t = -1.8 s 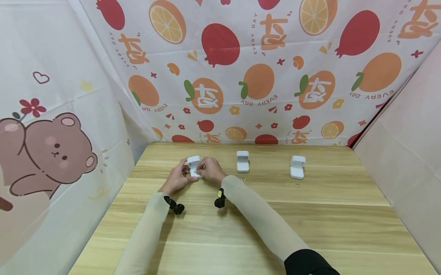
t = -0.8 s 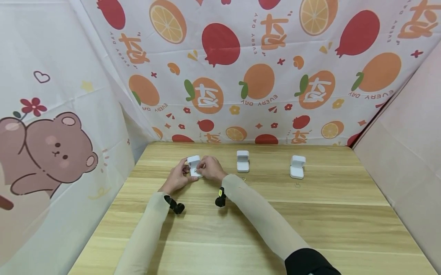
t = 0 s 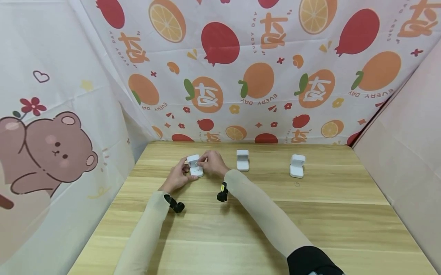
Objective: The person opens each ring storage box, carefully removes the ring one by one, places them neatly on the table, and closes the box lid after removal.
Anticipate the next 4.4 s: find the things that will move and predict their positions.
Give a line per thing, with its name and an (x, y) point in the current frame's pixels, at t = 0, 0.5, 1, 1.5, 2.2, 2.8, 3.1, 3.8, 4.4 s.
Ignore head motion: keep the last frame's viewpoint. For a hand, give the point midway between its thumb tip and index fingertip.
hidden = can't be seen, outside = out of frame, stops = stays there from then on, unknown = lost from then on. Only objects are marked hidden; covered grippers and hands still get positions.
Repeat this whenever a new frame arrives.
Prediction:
small silver ring: (198, 167) (198, 167) (199, 167) (199, 169) (199, 171) (199, 172) (199, 173) (199, 177) (198, 179)
right hand: (185, 164) (187, 163) (189, 164) (189, 166) (190, 170) (189, 171) (189, 172) (189, 176) (189, 180)

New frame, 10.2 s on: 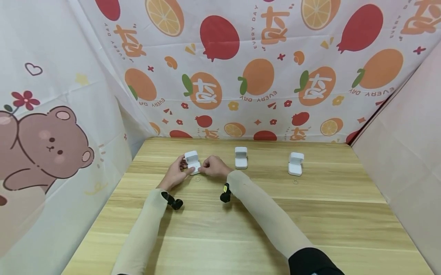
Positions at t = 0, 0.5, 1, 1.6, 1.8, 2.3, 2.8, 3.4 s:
left hand: (178, 161) (177, 159) (175, 155) (174, 154) (171, 153) (173, 139) (191, 126) (202, 123)
right hand: (190, 172) (189, 173) (190, 173) (191, 169) (191, 165) (196, 147) (212, 133) (231, 125)

